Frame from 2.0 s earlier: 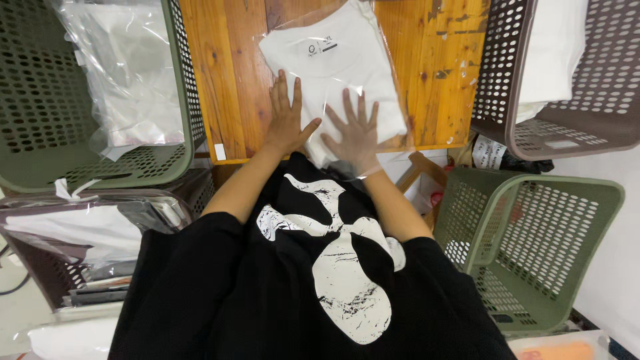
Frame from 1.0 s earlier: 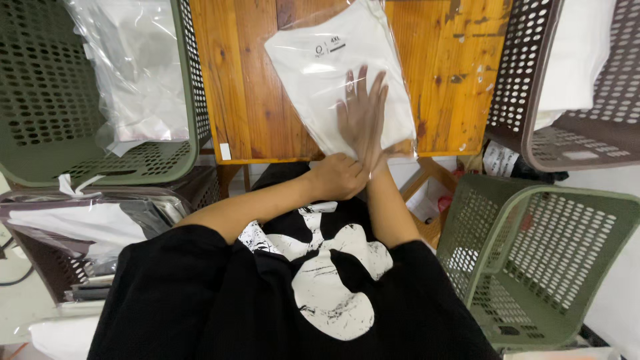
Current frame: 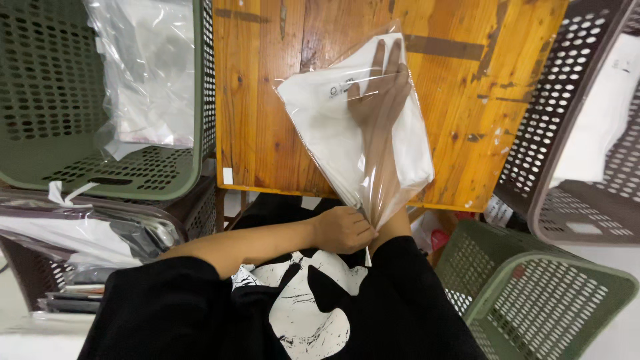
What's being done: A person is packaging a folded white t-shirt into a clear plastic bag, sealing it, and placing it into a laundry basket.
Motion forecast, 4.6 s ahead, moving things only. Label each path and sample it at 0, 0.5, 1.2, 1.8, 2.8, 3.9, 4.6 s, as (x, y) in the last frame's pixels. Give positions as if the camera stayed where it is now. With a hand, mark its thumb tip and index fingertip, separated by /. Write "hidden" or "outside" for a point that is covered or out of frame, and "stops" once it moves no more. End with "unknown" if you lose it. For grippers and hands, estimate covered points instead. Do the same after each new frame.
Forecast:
folded white t-shirt in clear plastic bag: (358, 122) (363, 129) (367, 148) (384, 98) (378, 96) (379, 87) (378, 98)
left hand: (376, 235)/(363, 233) (370, 236)/(361, 231) (339, 183)/(328, 144) (321, 170)/(309, 140) (327, 198)/(336, 180) (328, 195)/(333, 181) (326, 205)/(333, 191)
right hand: (355, 83)/(381, 40) (355, 109)/(388, 78) (345, 195)/(356, 168) (347, 134)/(368, 110) (345, 157)/(356, 131) (347, 148)/(356, 125) (352, 170)/(355, 149)

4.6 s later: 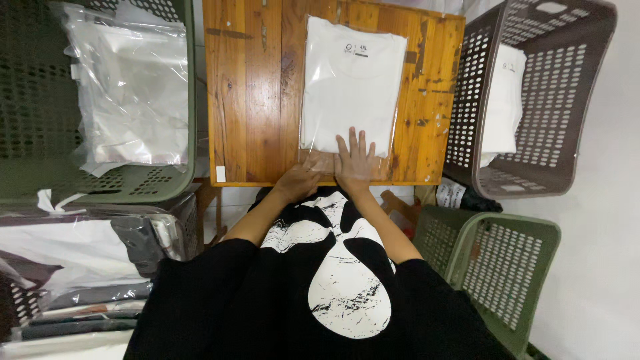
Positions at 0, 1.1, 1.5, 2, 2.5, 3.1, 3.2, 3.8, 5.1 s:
folded white t-shirt in clear plastic bag: (351, 92) (358, 94) (361, 96) (359, 97) (356, 98) (348, 122) (347, 124) (348, 100) (343, 97)
left hand: (320, 186)/(324, 173) (302, 143)/(298, 139) (310, 170)/(299, 152) (312, 152)/(301, 152) (303, 153)/(297, 146) (315, 184)/(313, 147) (319, 155)/(311, 127) (335, 104)/(324, 74) (345, 80)/(342, 52)
right hand: (337, 155)/(338, 136) (379, 144)/(388, 120) (403, 149)/(403, 128) (399, 151)/(399, 129) (384, 155)/(389, 131) (359, 147)/(365, 118) (359, 145)/(367, 115) (357, 116)/(371, 81) (343, 75)/(346, 50)

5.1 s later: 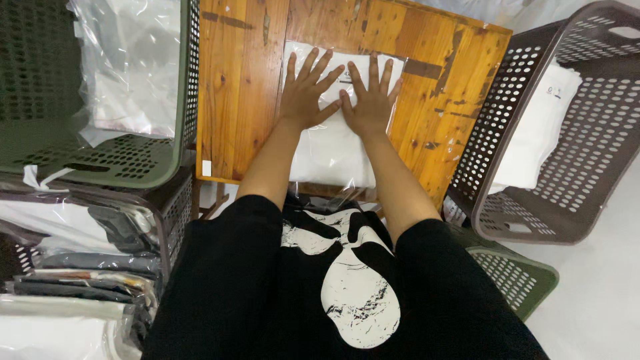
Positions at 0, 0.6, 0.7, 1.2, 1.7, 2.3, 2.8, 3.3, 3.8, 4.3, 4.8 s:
folded white t-shirt in clear plastic bag: (338, 118) (336, 122) (338, 120) (335, 122) (338, 125) (338, 138) (338, 120) (342, 94) (340, 104) (345, 111) (341, 112)
left hand: (342, 100)/(344, 68) (316, 114)/(319, 89) (322, 146)/(322, 119) (315, 167)/(311, 139) (280, 162)/(273, 149) (285, 172)/(287, 163) (294, 169)/(280, 139) (285, 162)/(282, 148) (279, 168)/(274, 158) (279, 165)/(288, 165) (278, 177)/(287, 174)
right hand: (343, 92)/(349, 65) (358, 131)/(368, 104) (348, 155)/(356, 131) (342, 166)/(354, 141) (378, 175)/(388, 170) (382, 175)/(385, 171) (376, 173)/(396, 144) (388, 163)/(400, 142) (387, 169)/(400, 148) (391, 163)/(399, 148) (384, 176)/(389, 176)

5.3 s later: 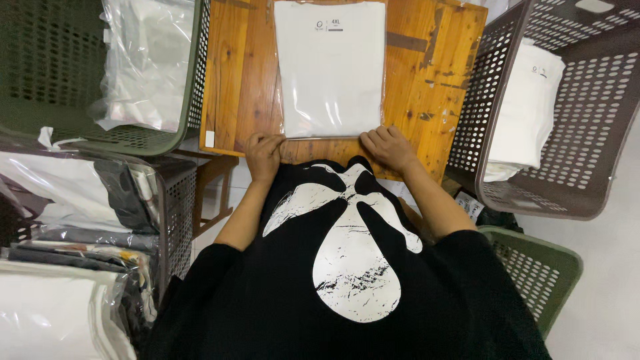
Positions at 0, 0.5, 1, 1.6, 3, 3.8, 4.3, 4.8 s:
folded white t-shirt in clear plastic bag: (331, 70) (329, 73) (330, 70) (334, 73) (330, 85) (298, 88) (349, 70) (342, 77)
left hand: (279, 140)/(284, 137) (269, 133)/(269, 129) (282, 134)/(278, 130) (294, 131)/(277, 116) (259, 32)/(272, 27) (288, 121)/(269, 96) (319, 129)/(303, 88) (290, 143)/(279, 123)
right hand: (369, 137)/(368, 136) (387, 133)/(385, 134) (376, 131)/(380, 129) (377, 122)/(388, 122) (346, 166)/(340, 168) (340, 121)/(336, 97) (367, 148)/(381, 112) (368, 154)/(381, 124)

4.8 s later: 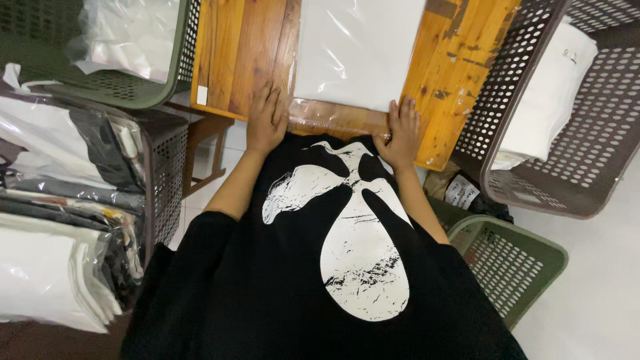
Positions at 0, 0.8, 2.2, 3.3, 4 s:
folded white t-shirt in clear plastic bag: (355, 42) (349, 43) (345, 55) stops
left hand: (289, 113)/(279, 89) (276, 115)/(262, 84) (283, 115)/(261, 84) stops
right hand: (372, 133)/(391, 101) (287, 137)/(281, 120) (284, 125)/(287, 125) (281, 125)/(285, 126) (308, 141)/(302, 133)

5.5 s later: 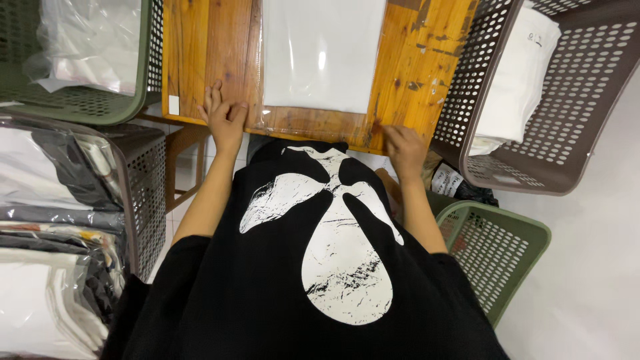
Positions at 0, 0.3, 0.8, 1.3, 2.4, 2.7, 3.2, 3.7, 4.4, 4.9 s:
folded white t-shirt in clear plastic bag: (320, 42) (319, 37) (318, 39) (320, 37) (325, 38) (325, 36) (324, 32) (323, 31) (324, 32) (328, 28)
left hand: (250, 106)/(242, 100) (259, 105)/(252, 107) (255, 107)/(251, 106) (250, 106)/(246, 102) (267, 116)/(261, 103) (270, 110)/(264, 106) (267, 102)/(263, 100) (261, 96)/(258, 96) (263, 97)/(255, 98) (313, 93)/(313, 63)
right hand: (392, 134)/(386, 127) (369, 124)/(363, 121) (365, 125)/(364, 126) (368, 119)/(370, 114) (377, 108)/(377, 107) (377, 107)/(378, 106) (374, 101)/(377, 101) (370, 95)/(373, 96) (372, 95)/(375, 104) (337, 94)/(343, 65)

